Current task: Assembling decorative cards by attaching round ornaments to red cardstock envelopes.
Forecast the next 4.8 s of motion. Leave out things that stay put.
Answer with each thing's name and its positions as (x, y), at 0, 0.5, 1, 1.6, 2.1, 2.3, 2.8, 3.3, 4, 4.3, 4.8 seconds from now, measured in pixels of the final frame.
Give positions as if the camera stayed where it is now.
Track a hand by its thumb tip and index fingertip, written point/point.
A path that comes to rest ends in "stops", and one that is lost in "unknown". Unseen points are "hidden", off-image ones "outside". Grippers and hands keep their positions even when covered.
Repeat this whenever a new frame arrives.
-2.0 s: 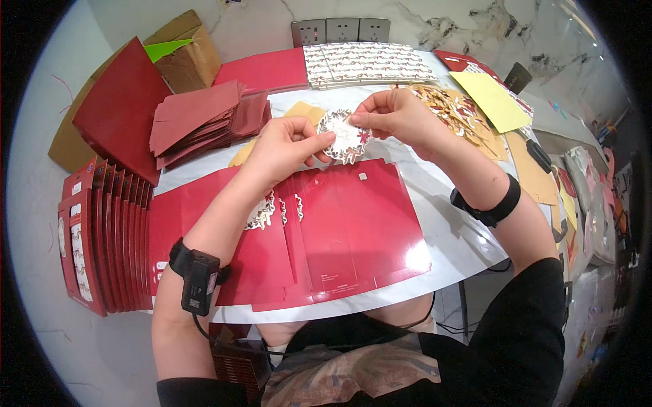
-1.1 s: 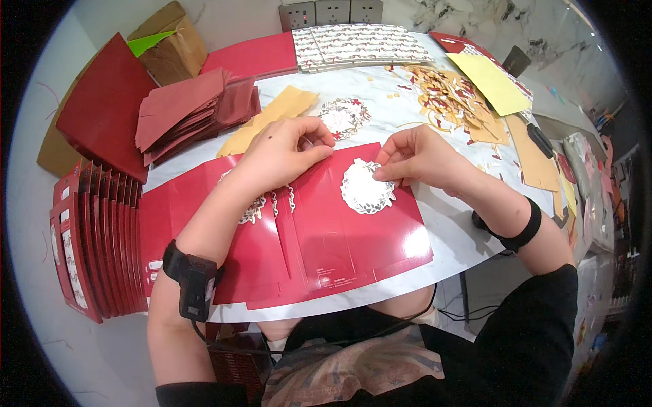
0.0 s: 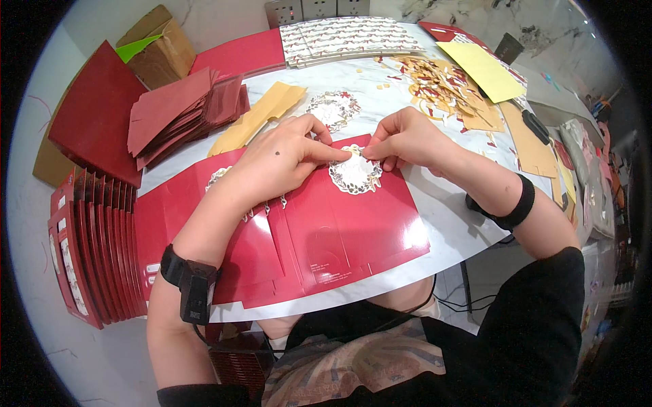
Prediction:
round white wreath ornament: (356, 170) (354, 170) (353, 167) (360, 167) (349, 172) (284, 182) (279, 197) (257, 192) (263, 209) stops
glossy red cardstock envelope: (348, 210) (348, 210) (356, 209) (350, 210) (331, 207) (291, 219) (275, 232) (269, 232) (278, 242) stops
tan adhesive pad sheet: (259, 118) (259, 118) (259, 118) (259, 118) (259, 118) (259, 118) (259, 118) (259, 118) (259, 118) (266, 109) (272, 72)
left hand: (313, 162)/(345, 156) (320, 160)/(339, 147) (320, 156)/(324, 132) (285, 164)/(259, 153) (250, 146)/(234, 147) (255, 152)/(238, 147) (242, 153)/(240, 136) (228, 150)/(223, 137) (295, 166)/(279, 147) (259, 122)/(250, 107) (306, 133)/(294, 45)
right hand: (365, 154)/(376, 154) (371, 144)/(367, 128) (359, 136)/(363, 130) (369, 136)/(369, 135) (357, 141)/(359, 141) (291, 149)/(295, 145) (257, 153)/(266, 167) (260, 167)/(271, 178) (347, 118)/(336, 106) (294, 112)/(278, 104) (330, 58)/(329, 50)

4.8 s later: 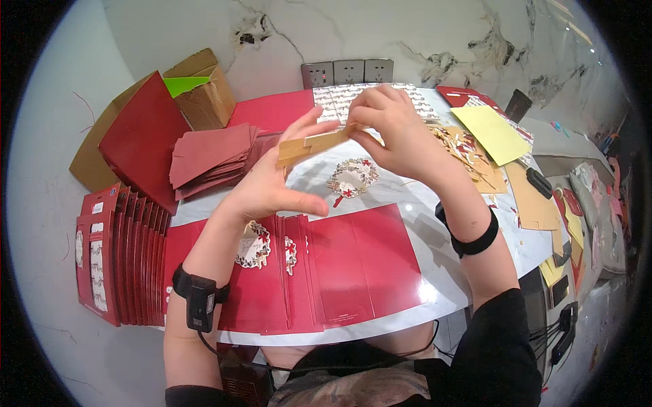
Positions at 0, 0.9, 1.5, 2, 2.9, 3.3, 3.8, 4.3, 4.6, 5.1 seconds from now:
tan adhesive pad sheet: (311, 148) (320, 159) (311, 182) (318, 186) (337, 192) (337, 192) (337, 192) (337, 192) (337, 192) (305, 180)
narrow tan adhesive strip: hidden hidden hidden (328, 123) (307, 181) (310, 182) (303, 174) (327, 192) stops
small adhesive square: hidden hidden hidden hidden hidden hidden (351, 175) (380, 220) stops
left hand: (333, 198)/(327, 120) (331, 165)/(330, 148) (314, 146)/(328, 154) (309, 164)/(318, 156) (338, 192)/(338, 183) (339, 196)/(340, 184) (345, 194)/(349, 184) (346, 228)/(348, 212) (346, 229)/(346, 212) (340, 202)/(334, 198)
right hand: (356, 134)/(355, 126) (334, 151)/(332, 141) (333, 159)/(331, 150) (340, 127)/(339, 123) (336, 182)/(332, 171) (335, 181)/(330, 173) (359, 175)/(360, 170) (389, 227)/(392, 219) (388, 232)/(390, 224) (390, 233)/(385, 227)

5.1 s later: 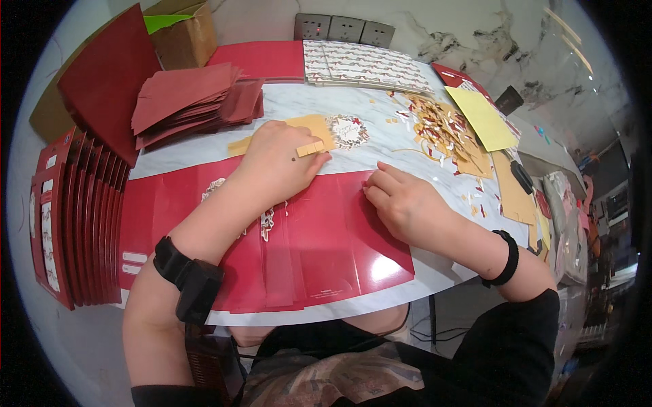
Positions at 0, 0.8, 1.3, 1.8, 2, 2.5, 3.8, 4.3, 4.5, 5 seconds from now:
round white wreath ornament: hidden (312, 147) (312, 147) (311, 144) (314, 140) (337, 123) (372, 204) stops
tan adhesive pad sheet: (290, 130) (245, 139) (230, 142) stops
narrow tan adhesive strip: (310, 149) (291, 135) (289, 137) (288, 134) (285, 132) (267, 115) (319, 200) (314, 196) (304, 172) (281, 151)
left hand: (324, 162)/(316, 157) (293, 129)/(305, 109) (290, 149)/(292, 125) (276, 142)/(294, 106) (277, 137)/(293, 99) (309, 125)/(310, 93) (329, 192)/(363, 189) (326, 193)/(363, 190) (323, 178)/(330, 163) (297, 193)/(287, 166)
right hand: (375, 201)/(371, 195) (372, 183)/(379, 181) (376, 127)/(380, 118) (320, 164)/(314, 130) (320, 158)/(316, 130) (347, 145)/(350, 144) (379, 197)/(385, 189) (383, 178)/(377, 163) (379, 174)/(380, 163) (380, 169)/(380, 166)

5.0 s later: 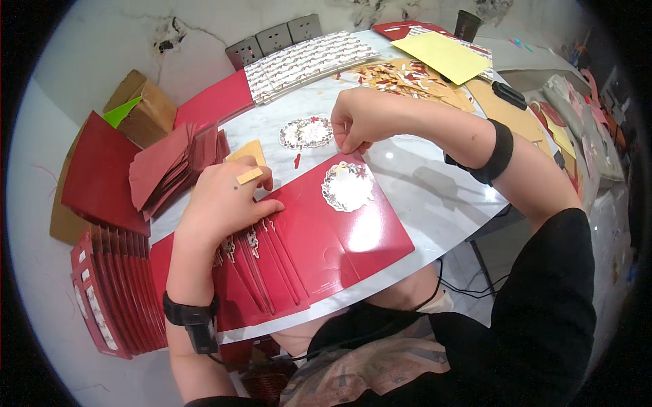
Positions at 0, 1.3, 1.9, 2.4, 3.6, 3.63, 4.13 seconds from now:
round white wreath ornament: (347, 186) (260, 221) (279, 225) stops
glossy red cardstock envelope: (336, 227) (275, 249) (287, 261) stops
narrow tan adhesive strip: (250, 176) (217, 165) (252, 178) (273, 180) (277, 174) (278, 173) (282, 171)
small adhesive square: hidden hidden (264, 171) (332, 180) hidden hidden (334, 179)
left hand: (278, 205)/(262, 186) (239, 179)/(241, 175) (281, 187)/(281, 177) (303, 198)/(297, 175) (307, 199)/(300, 176) stops
right hand: (347, 152)/(346, 150) (251, 190)/(255, 191) (278, 171)/(269, 162) (343, 181)/(339, 174) (347, 186)/(347, 181) (345, 186)/(346, 181) (368, 116)/(370, 114)

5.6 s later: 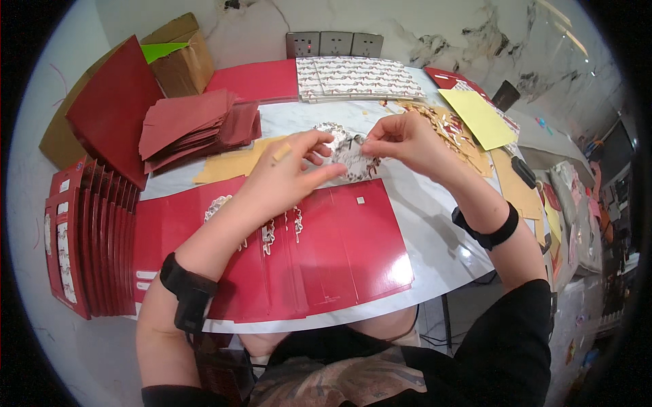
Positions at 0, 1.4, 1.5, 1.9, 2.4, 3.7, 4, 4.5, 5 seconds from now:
round white wreath ornament: (357, 159) (369, 216) (369, 216) (368, 215) (315, 229) stops
glossy red cardstock envelope: (349, 247) (349, 247) (349, 247) (349, 247) (349, 248) (315, 264) stops
narrow tan adhesive strip: (281, 153) (309, 196) (310, 199) (311, 204) (312, 205) (273, 161) (290, 171) (285, 169) (299, 177)
small adhesive square: hidden hidden hidden hidden hidden hidden hidden (344, 154) (364, 207)
left hand: (338, 176)/(327, 157) (333, 212)/(357, 198) (332, 212)/(358, 200) (324, 210)/(356, 202) (322, 207)/(352, 198) (294, 176)/(292, 162) (305, 183)/(313, 165) (314, 190)/(320, 172) (326, 214)/(325, 189)
right hand: (364, 148)/(369, 150) (376, 202)/(380, 204) (375, 202)/(380, 204) (375, 202)/(382, 200) (376, 195)/(375, 181) (319, 155)/(315, 148) (315, 175)/(310, 169) (343, 161)/(342, 160) (371, 213)/(379, 204)

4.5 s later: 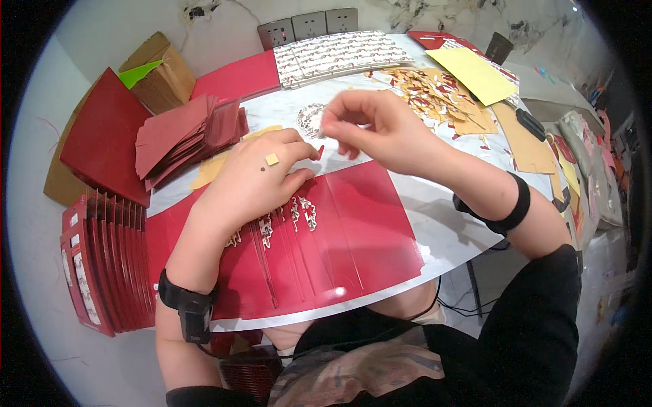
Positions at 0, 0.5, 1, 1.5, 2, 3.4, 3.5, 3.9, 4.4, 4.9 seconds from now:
round white wreath ornament: (314, 120) (314, 120) (314, 120) (314, 120) (314, 120) (337, 155) (337, 156) (367, 204) stops
narrow tan adhesive strip: (272, 160) (289, 165) (290, 161) (289, 161) (291, 160) (247, 143) (248, 143) (271, 158) (291, 177) (304, 194)
small adhesive square: (322, 132) (359, 184) (355, 185) (357, 185) (358, 185) (358, 185) (358, 185) hidden hidden hidden
left hand: (305, 175)/(308, 156) (323, 198)/(318, 172) (324, 197)/(320, 171) (325, 198)/(319, 173) (327, 198)/(321, 172) (319, 151)/(311, 137) (320, 153)/(311, 141) (332, 168)/(320, 166) (328, 194)/(343, 176) (326, 197)/(359, 189)
right hand: (325, 139)/(325, 139) (370, 189)/(377, 178) (376, 192)/(374, 182) (374, 193)/(374, 188) (396, 121)/(401, 117) (350, 129)/(354, 128) (351, 130)/(355, 129) (374, 187)/(378, 184) (376, 186)/(382, 185) (376, 188)/(384, 185)

